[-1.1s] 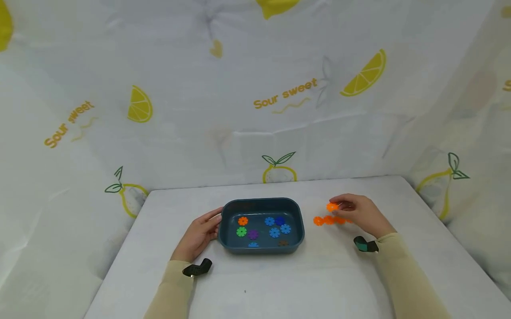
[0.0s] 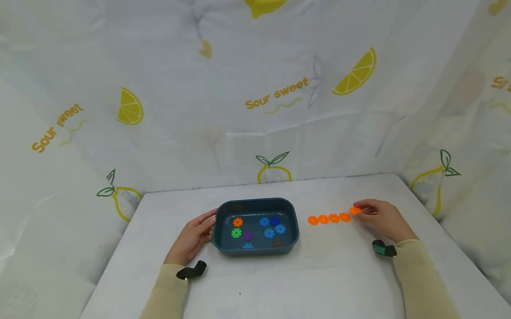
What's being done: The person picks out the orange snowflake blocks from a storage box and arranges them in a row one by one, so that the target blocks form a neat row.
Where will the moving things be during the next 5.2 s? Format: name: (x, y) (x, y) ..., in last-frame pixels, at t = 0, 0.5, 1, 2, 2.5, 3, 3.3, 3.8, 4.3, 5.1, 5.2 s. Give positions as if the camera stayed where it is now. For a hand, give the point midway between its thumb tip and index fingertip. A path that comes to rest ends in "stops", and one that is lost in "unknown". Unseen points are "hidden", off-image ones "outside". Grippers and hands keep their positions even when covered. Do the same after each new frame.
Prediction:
orange snowflake block: (237, 222) (237, 222) (237, 222) (237, 222) (237, 222) (237, 222) (237, 222) (236, 222) (236, 223) (245, 216) (249, 214)
right hand: (361, 212) (361, 216) (361, 216) (361, 216) (349, 207) (271, 205) (249, 216) (239, 223) (238, 225) (249, 220) (252, 217)

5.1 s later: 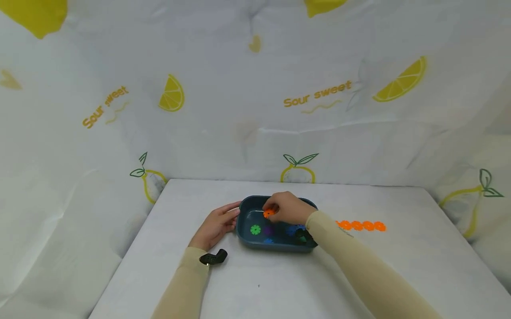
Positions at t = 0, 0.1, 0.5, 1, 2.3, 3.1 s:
orange snowflake block: (268, 213) (273, 211) (297, 205) (338, 204) (394, 221) (392, 223)
right hand: (272, 216) (277, 214) (303, 206) (342, 206) (399, 223) (398, 226)

